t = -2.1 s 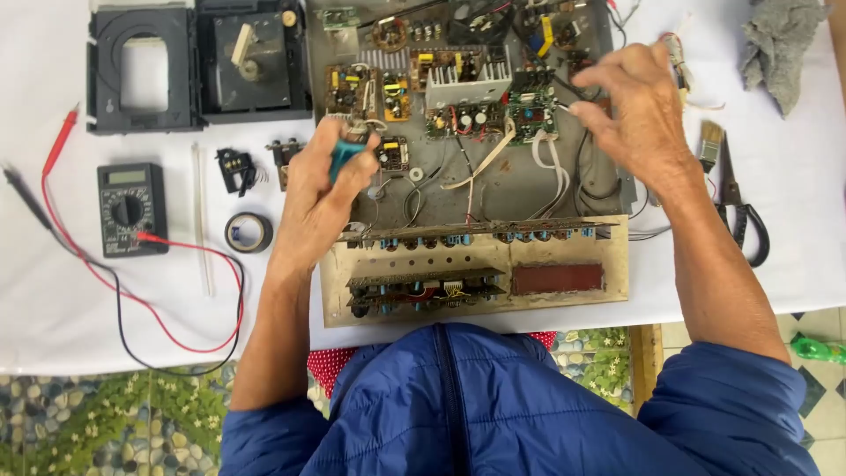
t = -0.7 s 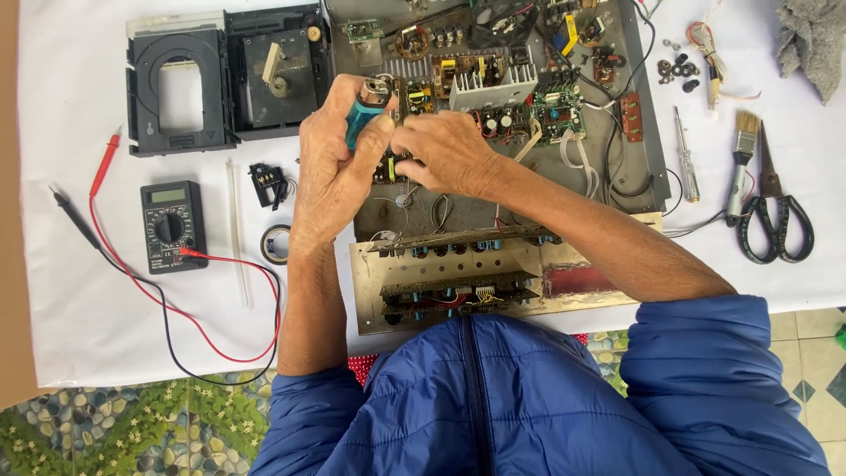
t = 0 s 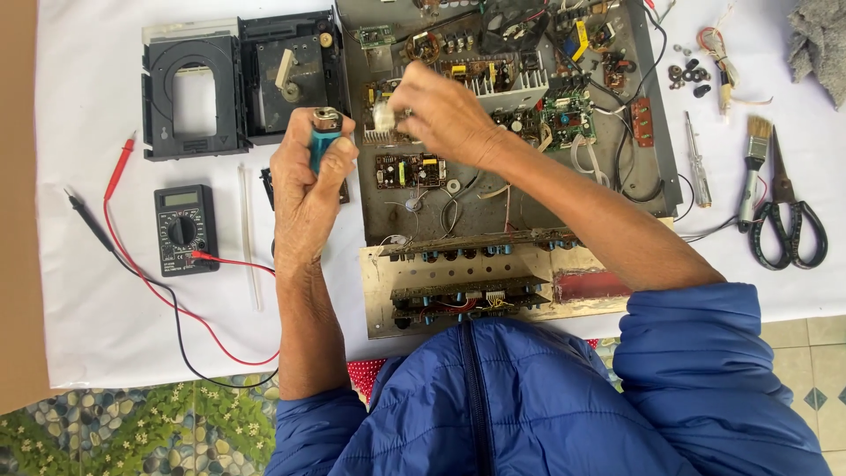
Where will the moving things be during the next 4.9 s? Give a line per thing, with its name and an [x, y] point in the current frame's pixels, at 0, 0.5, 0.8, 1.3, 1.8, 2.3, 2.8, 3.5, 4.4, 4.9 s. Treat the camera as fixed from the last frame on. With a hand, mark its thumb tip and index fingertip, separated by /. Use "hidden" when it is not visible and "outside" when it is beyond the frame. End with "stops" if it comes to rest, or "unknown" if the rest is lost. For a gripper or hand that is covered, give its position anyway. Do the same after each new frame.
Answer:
blue lighter: [324, 140] [350, 145] [355, 146] [344, 150] [327, 133] [328, 124] [346, 131] [355, 146] [353, 157] [353, 159]
white plastic connector with wires: [383, 118] [416, 73] [406, 74] [376, 100] [369, 135] [370, 129] [376, 141] [379, 150] stops
left hand: [342, 140]/[343, 139] [366, 146]/[355, 159] [370, 147]/[353, 162] [359, 151]/[351, 160] [345, 136]/[340, 129] [349, 126]/[341, 123] [358, 136]/[353, 130] [359, 153]/[360, 143] [362, 161]/[365, 147] [373, 153]/[361, 146]
right hand: [396, 122]/[395, 113] [435, 93]/[419, 47] [421, 98]/[412, 85] [395, 117]/[390, 114] [390, 128]/[384, 131] [388, 127]/[390, 130] [397, 141]/[403, 140] [401, 146]/[408, 141] [400, 145]/[397, 124] [383, 117]/[374, 111]

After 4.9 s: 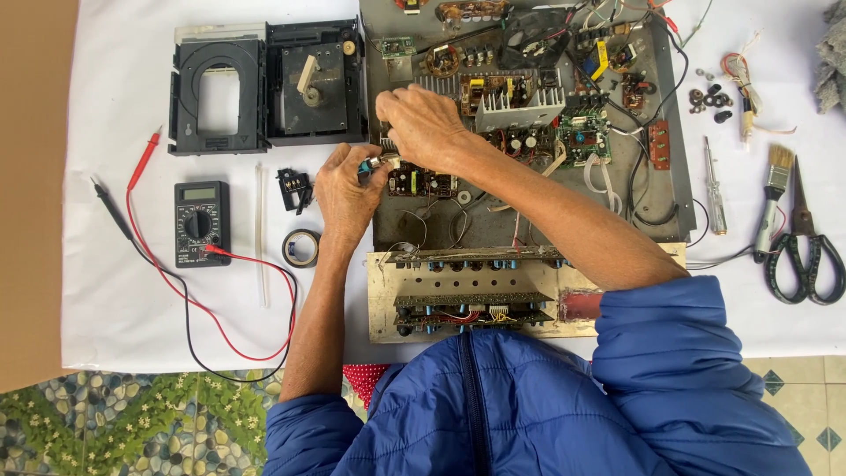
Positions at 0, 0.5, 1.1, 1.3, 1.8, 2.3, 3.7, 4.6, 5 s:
blue lighter: [368, 167] [368, 166] [370, 160] [372, 159] [373, 160] [362, 158] [367, 149] stops
left hand: [388, 162]/[376, 155] [388, 165]/[376, 147] [387, 164]/[373, 142] [384, 169]/[377, 141] [385, 168]/[377, 138] [385, 168]/[367, 127] [386, 155]/[375, 135] [381, 156]/[375, 141] [378, 156]/[373, 142]
right hand: [400, 127]/[391, 121] [381, 116]/[382, 122] [418, 117]/[409, 130] [428, 149]/[438, 155] [419, 151]/[423, 151] [395, 154]/[405, 157] [391, 152]/[402, 146] [431, 148]/[436, 145] [433, 143]/[441, 145]

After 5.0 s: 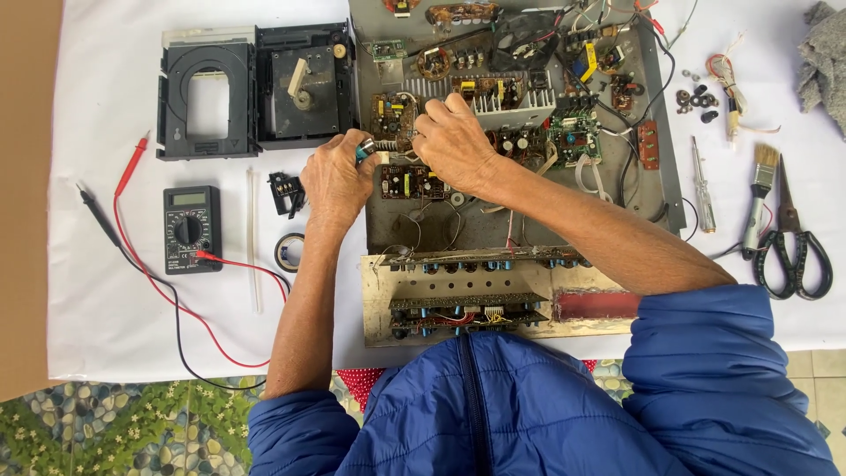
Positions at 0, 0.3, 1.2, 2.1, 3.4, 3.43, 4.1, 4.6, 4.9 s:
blue lighter: [362, 151] [361, 153] [362, 160] [242, 241] [266, 213] [268, 212] [279, 213] [282, 224] [282, 224]
left hand: [373, 159]/[368, 144] [373, 159]/[367, 144] [374, 165]/[367, 145] [255, 201]/[275, 193] [251, 218]/[249, 203] [253, 218]/[249, 204] [243, 217]/[244, 224] [244, 220]/[238, 210] [257, 207]/[249, 201]
right hand: [427, 145]/[436, 147] [428, 133]/[437, 142] [403, 132]/[416, 151] [420, 161]/[431, 171] [619, 219]/[621, 215] [619, 220]/[622, 215] [665, 236]/[666, 229] [817, 228]/[814, 227] [764, 239]/[786, 233]

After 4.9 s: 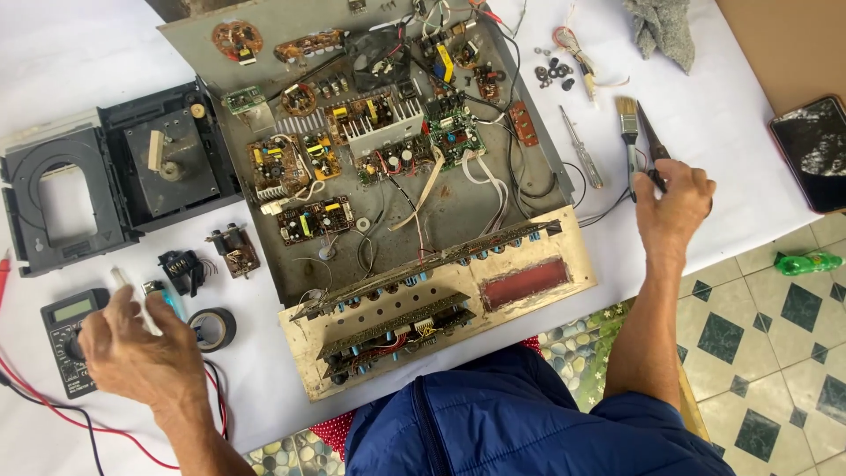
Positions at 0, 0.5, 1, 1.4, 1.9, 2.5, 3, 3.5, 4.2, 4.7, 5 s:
clear tester screwdriver with brass cap: [582, 149] [582, 149] [582, 149] [582, 149] [582, 149] [583, 145] [611, 106] [493, 94] [463, 87] [429, 62] [426, 50]
left hand: [142, 291]/[129, 287] [290, 273]/[277, 261] [313, 268]/[310, 256] [316, 269]/[316, 254] [315, 269]/[321, 254] stops
right hand: [641, 177]/[656, 167] [626, 174]/[651, 164] [636, 176]/[655, 164] [638, 173]/[653, 159] [598, 167]/[616, 152] [581, 166]/[597, 160] [619, 137]/[623, 136] [482, 89]/[492, 81] [446, 87]/[451, 81] [414, 60]/[420, 64] [404, 48]/[420, 54]

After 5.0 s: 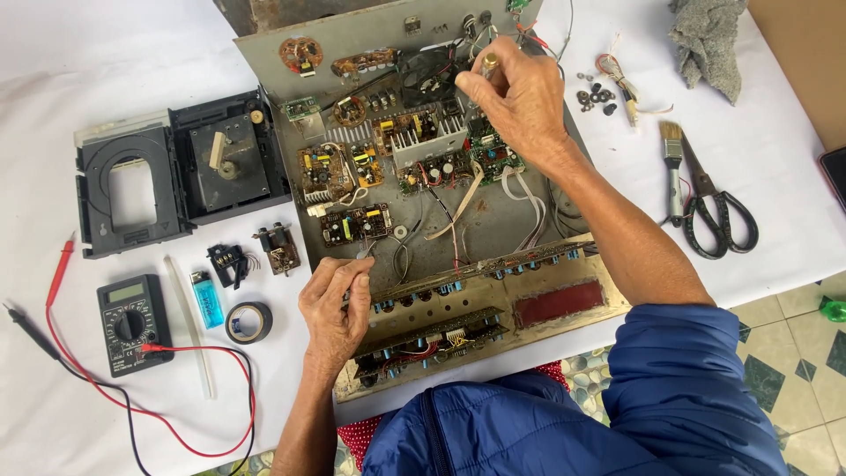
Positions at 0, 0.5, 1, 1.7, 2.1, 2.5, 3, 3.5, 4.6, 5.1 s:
clear tester screwdriver with brass cap: [485, 71] [497, 67] [493, 69] [489, 72] [468, 91] [459, 101] [473, 79] [430, 84] [438, 88] [441, 87]
left hand: [361, 273]/[371, 262] [360, 274]/[370, 263] [362, 275]/[370, 263] [395, 216]/[387, 176] [405, 205]/[401, 154] [406, 202]/[401, 149] [403, 195]/[401, 149] [403, 193]/[400, 149] [402, 192]/[399, 146] [397, 190]/[395, 141]
right hand: [463, 69]/[477, 76] [472, 63]/[485, 70] [470, 65]/[482, 75] [466, 69]/[476, 75] [447, 90]/[459, 92] [437, 100]/[451, 98] [453, 73]/[460, 78] [407, 87]/[419, 88] [415, 87]/[424, 88] [418, 86]/[428, 90]

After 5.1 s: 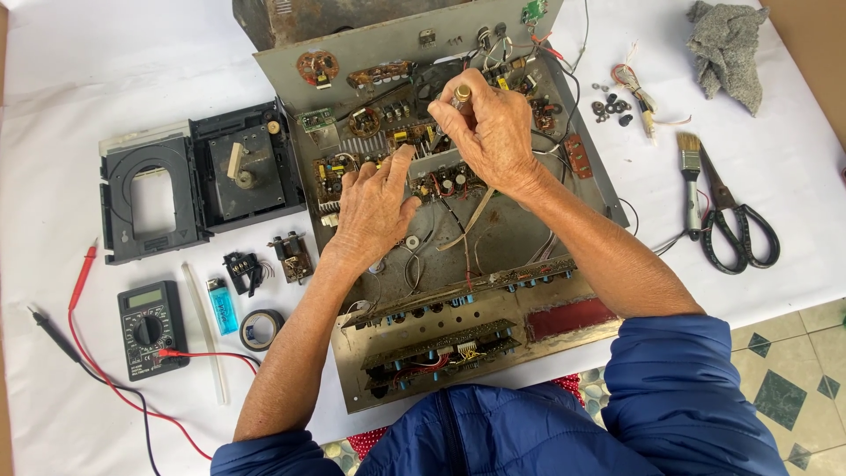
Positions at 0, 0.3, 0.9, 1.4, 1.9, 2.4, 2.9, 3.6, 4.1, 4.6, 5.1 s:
clear tester screwdriver with brass cap: [459, 102] [458, 103] [457, 106] [445, 119] [447, 125] [449, 126] [445, 133] [450, 128] [451, 129] [436, 159] [435, 150]
left hand: [412, 201]/[411, 153] [412, 200]/[411, 153] [407, 198]/[407, 152] [406, 198]/[407, 154] [406, 200]/[405, 150] [406, 199]/[405, 148] [406, 197]/[405, 151] [401, 196]/[405, 150] [402, 195]/[405, 149] [383, 199]/[405, 154] [387, 201]/[406, 153]
right hand: [436, 102]/[446, 106] [434, 104]/[445, 106] [432, 106]/[442, 109] [421, 122]/[431, 123] [420, 125]/[429, 124] [425, 122]/[429, 123] [418, 134]/[429, 129] [420, 127]/[432, 126] [423, 126]/[435, 126] [408, 157]/[416, 153] [413, 148]/[423, 149]

